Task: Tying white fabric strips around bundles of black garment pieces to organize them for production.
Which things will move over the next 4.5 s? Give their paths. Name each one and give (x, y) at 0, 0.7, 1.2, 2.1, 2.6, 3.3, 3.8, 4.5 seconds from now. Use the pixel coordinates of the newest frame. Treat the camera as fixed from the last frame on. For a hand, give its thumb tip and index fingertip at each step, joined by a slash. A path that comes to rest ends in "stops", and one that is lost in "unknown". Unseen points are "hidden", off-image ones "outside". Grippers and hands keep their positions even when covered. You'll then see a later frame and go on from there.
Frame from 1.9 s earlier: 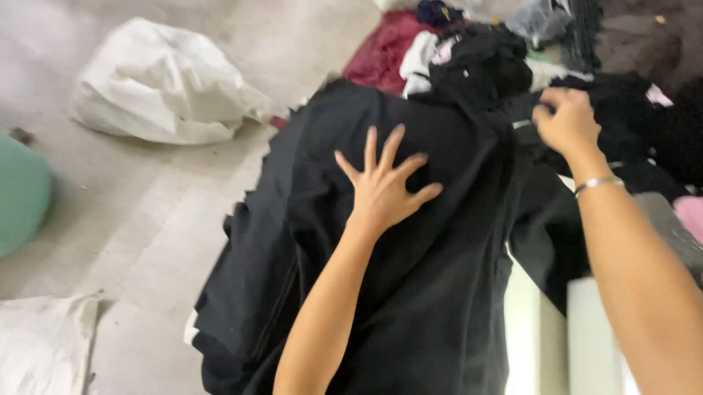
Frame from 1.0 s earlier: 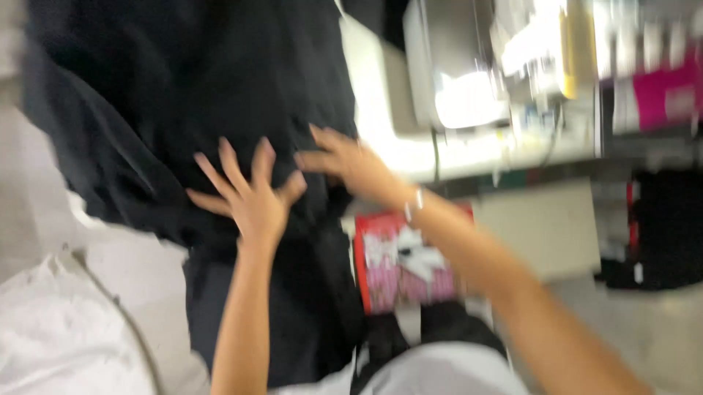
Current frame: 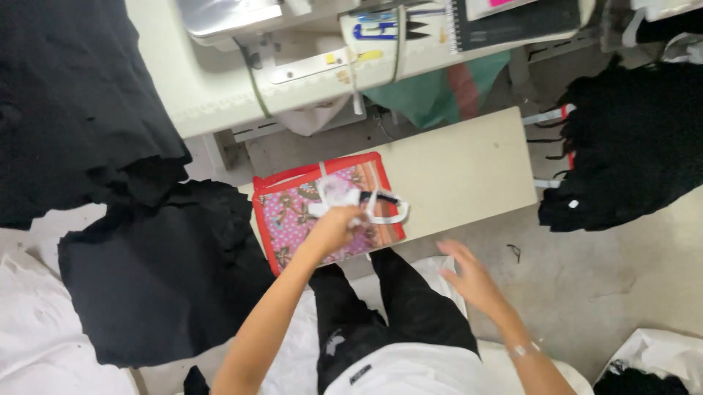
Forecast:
bunch of knotted white and dark fabric strips: (351, 201) (421, 227) (506, 192) (447, 238) (455, 266) (453, 297) (449, 289) (428, 304)
left hand: (359, 230)/(365, 223) (342, 230)/(342, 232) (472, 192)/(470, 187) (458, 244)/(446, 239) (447, 248)/(448, 246) (455, 268)/(459, 248) (442, 272)/(442, 261) (422, 274)/(422, 261)
right hand: (438, 274)/(437, 250) (692, 174)/outside (633, 179)/(625, 173) (459, 239)/(455, 232) (506, 227)/(490, 242) (461, 270)/(458, 247) (438, 267)/(446, 259) (427, 283)/(425, 287)

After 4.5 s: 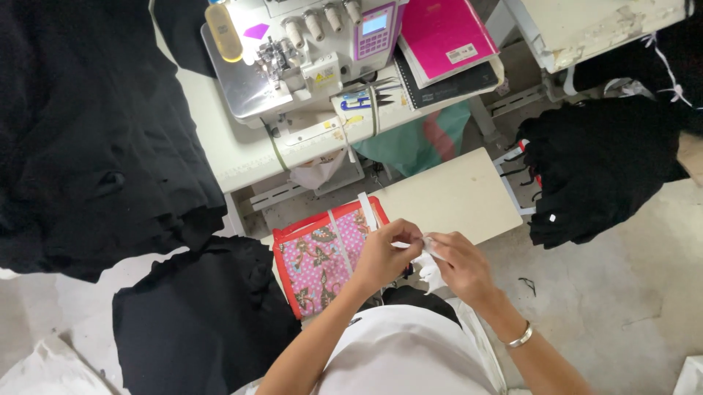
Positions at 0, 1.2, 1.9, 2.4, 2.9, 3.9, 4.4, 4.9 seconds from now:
bunch of knotted white and dark fabric strips: (428, 261) (369, 213) (344, 256) (325, 286) (330, 282) (349, 292) (347, 295) (342, 314)
left hand: (422, 246)/(420, 236) (374, 212)/(372, 206) (342, 261)/(341, 257) (325, 286)/(324, 283) (339, 286)/(337, 282) (344, 296)/(351, 296) (333, 305)/(329, 297) (358, 342)/(347, 332)
right hand: (426, 247)/(424, 249) (406, 215)/(407, 208) (357, 255)/(353, 241) (344, 285)/(341, 283) (351, 287)/(342, 271) (350, 272)/(359, 287) (356, 291)/(353, 293) (355, 309)/(353, 322)

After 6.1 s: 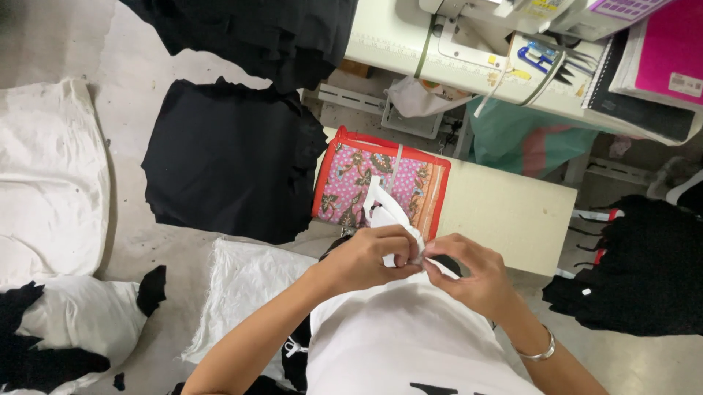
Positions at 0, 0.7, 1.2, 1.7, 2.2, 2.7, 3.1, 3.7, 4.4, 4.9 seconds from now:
bunch of knotted white and dark fabric strips: (400, 228) (390, 242) (388, 243) (386, 242) (389, 246) (388, 247) (382, 246) (387, 245) (380, 251) (369, 251)
left hand: (419, 267)/(400, 266) (405, 305)/(387, 302) (402, 305)/(383, 299) (399, 310)/(389, 271) (409, 305)/(384, 301) (400, 310)/(378, 303) (393, 305)/(373, 299) (393, 307)/(384, 285) (387, 316)/(371, 309) (375, 311)/(361, 309)
right hand: (424, 263)/(426, 252) (411, 296)/(415, 282) (412, 301)/(427, 292) (409, 302)/(436, 308) (415, 295)/(443, 312) (408, 307)/(428, 301) (408, 309)/(417, 274) (401, 304)/(423, 299) (395, 307)/(422, 313) (385, 307)/(412, 311)

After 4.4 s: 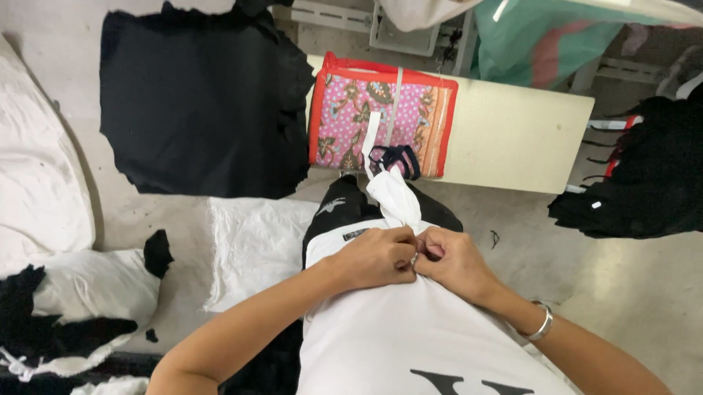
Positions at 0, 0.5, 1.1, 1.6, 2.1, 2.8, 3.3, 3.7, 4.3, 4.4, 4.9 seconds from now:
bunch of knotted white and dark fabric strips: (395, 200) (385, 202) (385, 197) (393, 192) (392, 191) (401, 189) (405, 198) (415, 200) (411, 190) (410, 188) (428, 166)
left hand: (412, 268)/(393, 264) (399, 266)/(383, 266) (401, 255)/(408, 251) (409, 254)/(399, 254) (415, 245)/(418, 244) (414, 245)/(422, 245) (410, 245)/(407, 244) (419, 253)/(424, 245) (430, 248)/(424, 244) (433, 244)/(425, 240) (437, 197)/(433, 202)
right hand: (418, 257)/(448, 261) (409, 260)/(440, 263) (414, 261)/(433, 247) (420, 245)/(452, 253) (419, 249)/(436, 228) (437, 248)/(436, 232) (430, 240)/(422, 218) (434, 233)/(435, 241) (437, 250)/(444, 246) (434, 251)/(445, 243) (456, 208)/(456, 194)

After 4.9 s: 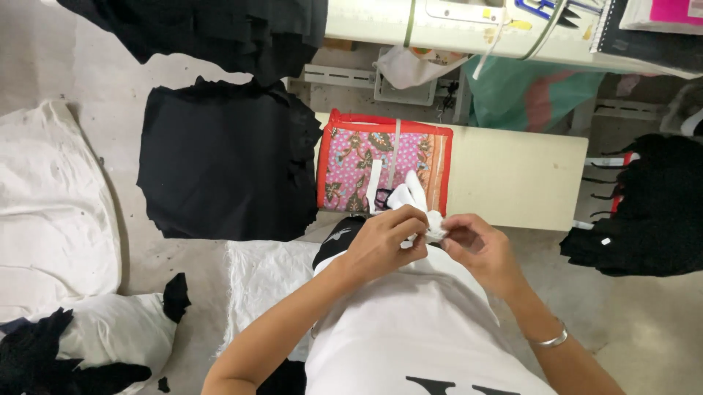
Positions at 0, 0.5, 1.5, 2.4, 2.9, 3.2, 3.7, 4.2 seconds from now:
bunch of knotted white and dark fabric strips: (413, 206) (421, 187) (437, 196) (441, 168) (436, 163) (436, 175) (445, 174) (444, 172)
left hand: (421, 233)/(416, 238) (415, 215)/(420, 209) (447, 205)/(445, 185) (443, 191)/(433, 185) (432, 179)/(431, 162) (443, 161)/(436, 152) (447, 171)/(451, 156) (451, 174)/(459, 164)
right hand: (443, 244)/(442, 231) (464, 200)/(467, 201) (477, 149)/(471, 161) (434, 141)/(436, 155) (453, 156)/(453, 138) (453, 166)/(453, 146) (464, 158)/(476, 149) (459, 161)/(464, 155)

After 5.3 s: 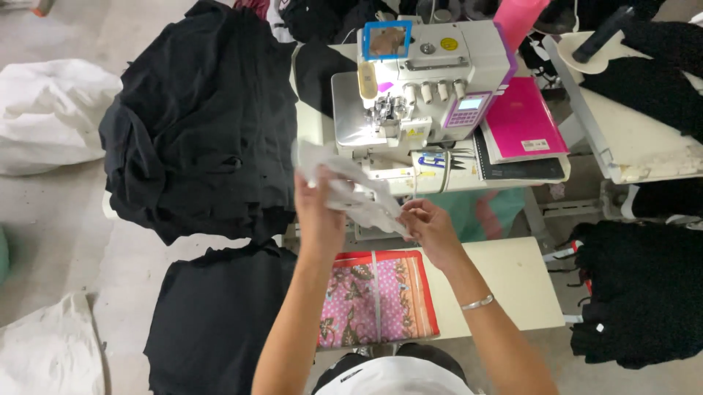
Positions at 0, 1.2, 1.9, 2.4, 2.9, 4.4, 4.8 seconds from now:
bunch of knotted white and dark fabric strips: (357, 195) (391, 267) (409, 285) (414, 268) (377, 264) (421, 259) (411, 258)
left hand: (324, 174)/(328, 169) (355, 279)/(357, 268) (391, 304)/(383, 275) (410, 239)/(413, 259) (374, 224)/(368, 235) (422, 260)/(417, 264) (404, 260)/(408, 260)
right hand: (403, 211)/(404, 203) (440, 240)/(446, 235) (440, 269)/(432, 249) (433, 247)/(438, 244) (421, 263)/(424, 260) (434, 226)/(415, 251) (439, 223)/(430, 228)

